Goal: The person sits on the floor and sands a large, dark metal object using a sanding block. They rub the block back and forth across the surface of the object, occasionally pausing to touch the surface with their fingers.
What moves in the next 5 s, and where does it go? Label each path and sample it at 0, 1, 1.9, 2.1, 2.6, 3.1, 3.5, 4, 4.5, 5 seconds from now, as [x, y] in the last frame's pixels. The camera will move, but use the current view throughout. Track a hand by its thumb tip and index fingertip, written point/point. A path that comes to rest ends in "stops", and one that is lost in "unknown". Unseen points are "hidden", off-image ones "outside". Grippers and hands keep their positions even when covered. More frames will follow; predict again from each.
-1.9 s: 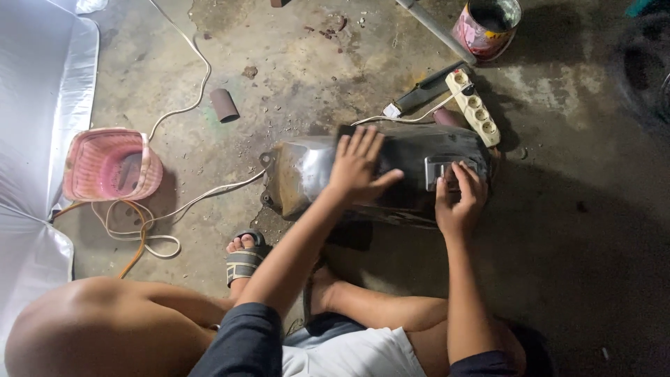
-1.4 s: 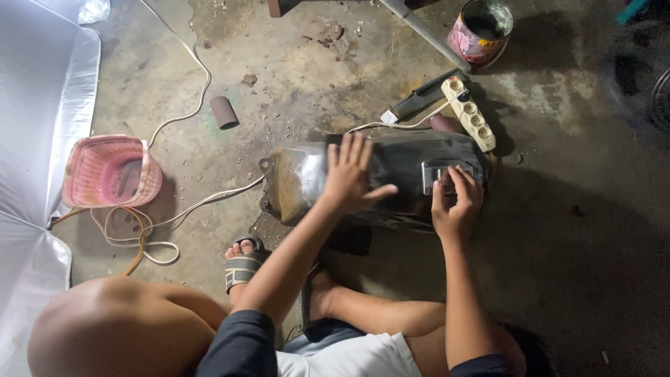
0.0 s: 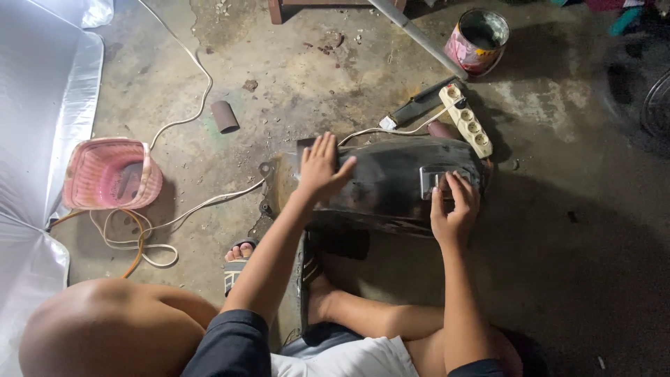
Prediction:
dark sanding block: [317, 157] [352, 166] [300, 158] [334, 158] [298, 154] [353, 157] [354, 161] [377, 166] [394, 154] [398, 158]
left hand: [358, 163]/[334, 135] [392, 203]/[375, 158] [332, 165]/[315, 137] [373, 191]/[359, 148] [326, 155]/[310, 135] [396, 189]/[375, 145] [399, 197]/[376, 150] [421, 214]/[400, 151] [433, 201]/[419, 150] [435, 204]/[424, 147]

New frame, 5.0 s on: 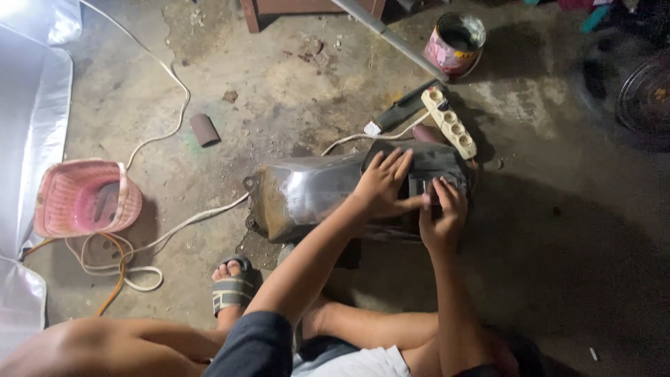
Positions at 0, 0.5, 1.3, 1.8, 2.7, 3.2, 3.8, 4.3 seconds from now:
dark sanding block: [385, 163] [341, 157] [366, 173] [373, 191] [345, 175] [351, 171] [287, 191] [289, 211]
left hand: [424, 207]/[410, 150] [389, 184]/[362, 144] [400, 239]/[394, 173] [335, 194]/[362, 180] [288, 159]/[296, 151] [268, 172]/[277, 160] [257, 165]/[262, 152] [258, 190]/[270, 156]
right hand: [423, 197]/[433, 179] [421, 196]/[430, 179] [424, 195]/[430, 183] [372, 208]/[373, 188] [323, 174]/[325, 153] [329, 174]/[333, 147] [265, 210]/[265, 183] [269, 222]/[268, 195]

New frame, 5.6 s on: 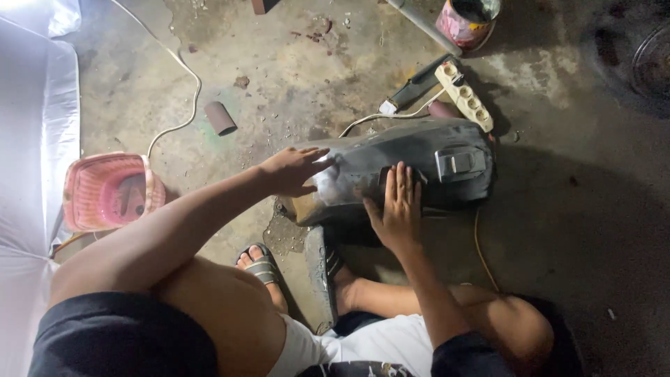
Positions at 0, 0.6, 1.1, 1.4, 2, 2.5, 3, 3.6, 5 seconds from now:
dark sanding block: [401, 185] [394, 192] [396, 191] [405, 179] [387, 194] [394, 182] [374, 201] [389, 189] [400, 187]
left hand: [314, 188]/[336, 158] [316, 200]/[339, 172] stops
right hand: [363, 201]/[391, 170] [355, 207]/[382, 173] [355, 203]/[385, 172] [368, 192]/[398, 164] [349, 211]/[372, 178] [353, 197]/[383, 165] [335, 224]/[358, 185] [350, 206]/[376, 174] [358, 201]/[389, 170]

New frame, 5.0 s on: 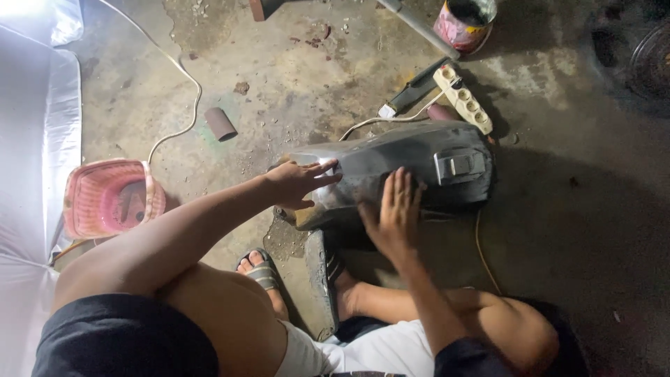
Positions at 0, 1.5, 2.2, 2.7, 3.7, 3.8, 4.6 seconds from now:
dark sanding block: [400, 192] [384, 203] [387, 203] [392, 194] [380, 203] [393, 188] [395, 197]
left hand: [310, 203]/[341, 175] [315, 198]/[340, 170] [319, 197]/[332, 154] stops
right hand: [358, 205]/[389, 175] [343, 221]/[369, 187] [345, 221]/[371, 187] [353, 210]/[378, 177] [343, 221]/[367, 186] [355, 206]/[381, 174] [353, 211]/[384, 179]

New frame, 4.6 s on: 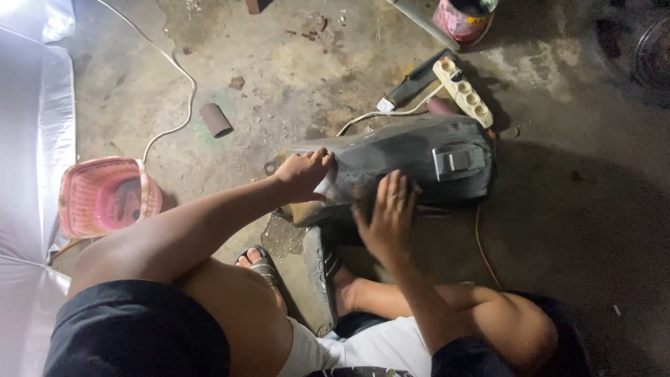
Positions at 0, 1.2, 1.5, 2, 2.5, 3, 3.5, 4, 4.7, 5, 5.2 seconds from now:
dark sanding block: [396, 194] [386, 201] [378, 208] [400, 184] [390, 200] [394, 191] [402, 172] [403, 170] [405, 147] [406, 160] [409, 135]
right hand: [353, 208]/[384, 176] [346, 216]/[370, 182] [339, 226]/[364, 191] [362, 194]/[389, 165] [349, 214]/[375, 183] [356, 207]/[378, 175] [361, 188]/[390, 155] [358, 188]/[390, 153] [360, 163]/[392, 130] [362, 183]/[391, 142] [367, 143]/[396, 121]

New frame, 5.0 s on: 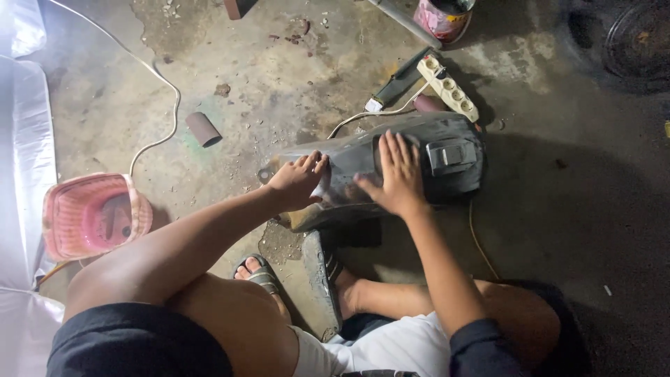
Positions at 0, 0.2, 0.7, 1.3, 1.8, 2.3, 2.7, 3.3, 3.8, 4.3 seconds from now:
dark sanding block: [397, 155] [397, 130] [402, 141] [398, 139] [404, 156] [401, 148] [403, 145] [371, 171] [400, 155] [404, 150]
right hand: [355, 181]/[381, 138] [357, 140]/[383, 117] [358, 159]/[388, 124] [358, 162]/[384, 124] [363, 184]/[389, 141] [362, 169]/[387, 134] [364, 169]/[387, 129] [342, 207]/[346, 161] [361, 173]/[378, 138] [372, 165]/[384, 135]

